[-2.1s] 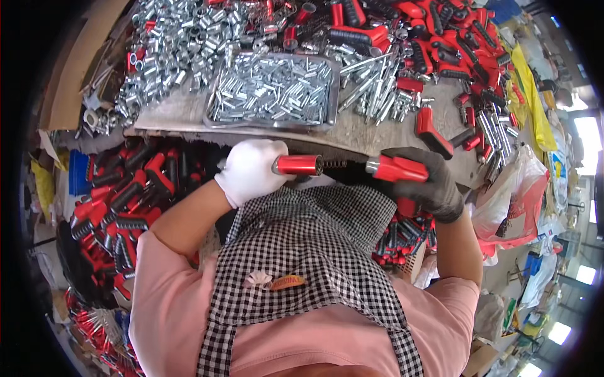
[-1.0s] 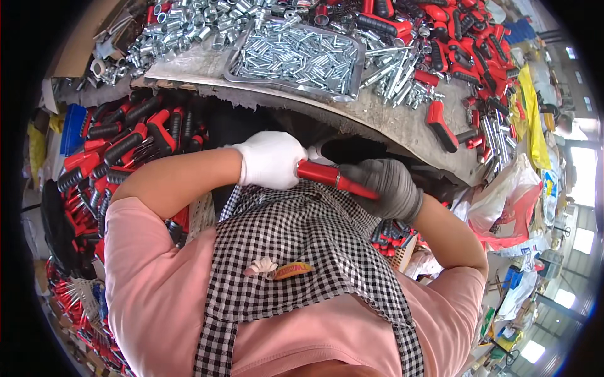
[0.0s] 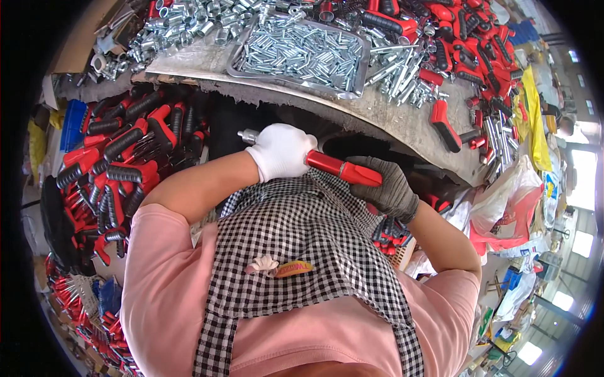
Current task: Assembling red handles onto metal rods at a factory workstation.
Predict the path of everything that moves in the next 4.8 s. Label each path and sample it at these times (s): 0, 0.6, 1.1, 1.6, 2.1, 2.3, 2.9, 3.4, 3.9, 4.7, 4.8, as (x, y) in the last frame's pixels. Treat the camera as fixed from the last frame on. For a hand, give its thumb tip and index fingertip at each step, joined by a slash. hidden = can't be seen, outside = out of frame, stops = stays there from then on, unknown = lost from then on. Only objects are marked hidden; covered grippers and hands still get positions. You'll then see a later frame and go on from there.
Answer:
metal rod with red sleeve: (308, 157) (305, 185) (303, 187) (303, 181) (304, 175) (308, 173) (315, 170) (314, 198) (327, 184) stops
red and black pistol-grip handle: (368, 177) (354, 201) (351, 210) (352, 201) (352, 194) (359, 189) (373, 177) (375, 195) (386, 184) (392, 186) (391, 186)
left hand: (308, 157)/(300, 155) (303, 186)/(299, 186) (302, 189)/(297, 188) (300, 179)/(296, 179) (301, 177)/(295, 175) (304, 175)/(298, 169) (315, 180)/(309, 175) (311, 206)/(305, 204) (342, 204)/(340, 170) (320, 196)/(310, 183) (315, 194)/(306, 182)
right hand: (352, 194)/(349, 162) (341, 210)/(338, 191) (349, 211)/(334, 190) (341, 197)/(336, 201) (340, 201)/(334, 181) (348, 200)/(344, 184) (362, 194)/(355, 171) (362, 207)/(349, 191) (375, 199)/(369, 173) (381, 206)/(377, 181) (380, 206)/(377, 183)

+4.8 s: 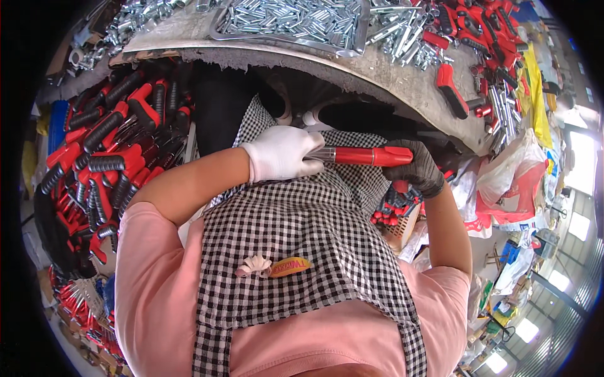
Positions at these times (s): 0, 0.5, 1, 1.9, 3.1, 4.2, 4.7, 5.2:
metal rod with red sleeve: (330, 155) (318, 157) (322, 171) (381, 162) (412, 215) (406, 190) (391, 161) (341, 135)
red and black pistol-grip handle: (397, 156) (390, 169) (397, 171) (443, 176) (460, 176) (459, 161) (464, 123) (386, 184)
left hand: (316, 168)/(305, 154) (310, 173)/(304, 161) (324, 185)/(317, 181) (372, 179)/(377, 161) (344, 190)/(350, 179) (331, 188)/(338, 179) (411, 189)/(397, 163) (336, 130)/(331, 120)
right hand: (387, 178)/(382, 153) (382, 179)/(375, 154) (385, 184)/(372, 168) (397, 217)/(412, 185) (387, 229)/(390, 223) (383, 185)/(395, 184) (334, 174)/(352, 148) (364, 198)/(367, 162)

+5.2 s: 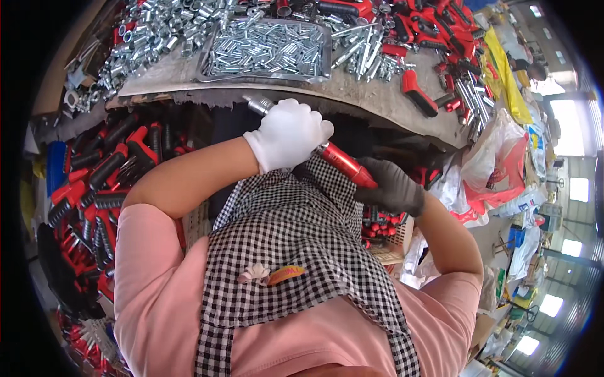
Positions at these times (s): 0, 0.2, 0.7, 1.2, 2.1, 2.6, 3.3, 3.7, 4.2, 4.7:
metal rod with red sleeve: (321, 147) (312, 148) (287, 175) (202, 349) (243, 270) (174, 298) (275, 127) (302, 177) (293, 160) (294, 157)
red and black pistol-grip handle: (370, 184) (363, 197) (346, 175) (156, 354) (217, 268) (168, 270) (346, 168) (348, 180) (351, 148) (365, 126)
left hand: (315, 143)/(309, 135) (313, 142)/(309, 137) (285, 177)/(276, 173) (192, 337)/(201, 339) (243, 269)/(245, 271) (172, 297)/(166, 298) (275, 118)/(268, 115) (291, 177)/(287, 174) (289, 174)/(279, 169) (291, 182)/(286, 180)
right hand: (352, 200)/(349, 168) (360, 188)/(332, 184) (355, 163)/(323, 165) (191, 182)/(199, 178) (244, 138)/(234, 123) (134, 229)/(147, 201) (308, 147)/(310, 168) (322, 192)/(337, 192) (333, 169)/(339, 162) (337, 156)/(339, 144)

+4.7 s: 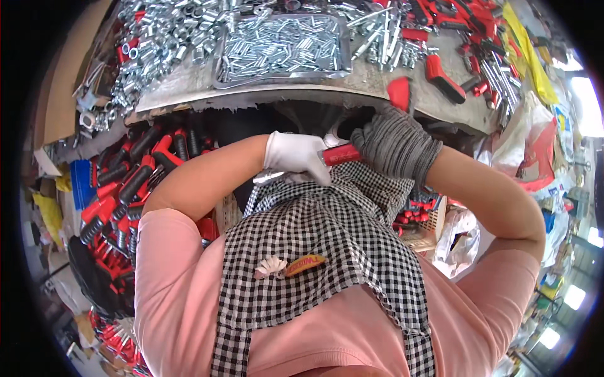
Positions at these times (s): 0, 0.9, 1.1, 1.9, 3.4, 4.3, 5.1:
metal rod with red sleeve: (324, 157) (326, 123) (327, 110) (314, 91) (316, 163) (312, 153) (303, 103)
red and black pistol-grip handle: (393, 123) (433, 99) (467, 83) (411, 57) stops
red and black pistol-grip handle: hidden hidden hidden (427, 8) (402, 148) (396, 141) (381, 127)
dark coil spring: hidden (377, 108) (373, 86) (330, 70) hidden hidden hidden
left hand: (322, 182)/(317, 181) (353, 136)/(333, 126) (348, 119)/(341, 105) (334, 96)/(325, 98) (323, 185)/(308, 178) (311, 170)/(302, 167) (297, 105)/(282, 102)
right hand: (366, 154)/(368, 141) (440, 130)/(402, 87) (475, 105)/(443, 59) (405, 14)/(423, 10) (387, 165)/(367, 143) (385, 156)/(361, 143) (367, 132)/(353, 119)

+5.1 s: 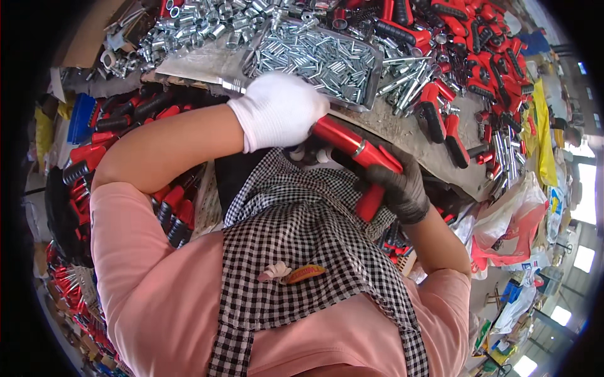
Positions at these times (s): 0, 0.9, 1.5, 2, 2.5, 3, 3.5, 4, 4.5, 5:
metal rod with red sleeve: (316, 124) (304, 153) (302, 178) (310, 153) (316, 143) (325, 133) (366, 103) (354, 84) (343, 115) (312, 117)
red and black pistol-grip handle: (381, 172) (368, 185) (375, 193) (378, 178) (367, 195) (349, 212) (356, 253) (444, 94) (486, 103) (410, 169)
left hand: (310, 124)/(298, 116) (297, 153)/(289, 148) (296, 198)/(283, 188) (307, 155)/(296, 151) (315, 133)/(310, 130) (344, 112)/(325, 112) (377, 160)/(367, 151) (339, 106)/(329, 96) (358, 138)/(359, 105) (328, 136)/(328, 108)
right hand: (367, 173)/(358, 155) (354, 188)/(346, 183) (364, 198)/(346, 176) (361, 187)/(352, 168) (373, 172)/(333, 181) (359, 197)/(298, 172) (326, 258)/(333, 241) (379, 107)/(385, 87) (409, 141)/(406, 100) (387, 142)/(407, 104)

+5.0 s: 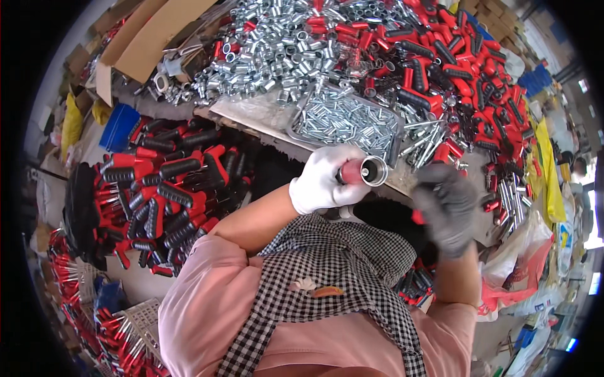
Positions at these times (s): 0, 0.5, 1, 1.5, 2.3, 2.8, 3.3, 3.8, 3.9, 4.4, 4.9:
metal rod with red sleeve: (351, 172) (332, 201) (331, 200) (338, 183) (334, 193) (328, 230) (334, 232) (336, 201) (340, 190) (352, 174) (341, 210)
red and black pistol-grip handle: (425, 209) (384, 206) (382, 205) (395, 242) (429, 226) (411, 237) (398, 246) (395, 224) (383, 236) (367, 247) (397, 233)
left hand: (362, 188)/(363, 166) (358, 202)/(347, 190) (358, 194)/(348, 185) (351, 194)/(349, 177) (343, 211)/(346, 198) (324, 254)/(317, 246) (329, 246)/(323, 239) (330, 199)/(325, 193) (335, 181)/(332, 178) (355, 163)/(351, 157) (336, 220)/(330, 213)
right hand: (409, 191)/(423, 163) (333, 234)/(338, 201) (334, 235)/(340, 208) (408, 189)/(369, 187) (426, 240)/(417, 204) (398, 251)/(383, 232) (388, 253)/(379, 229) (381, 232)/(376, 214) (384, 219)/(366, 214) (388, 218)/(346, 207) (382, 241)/(380, 216)

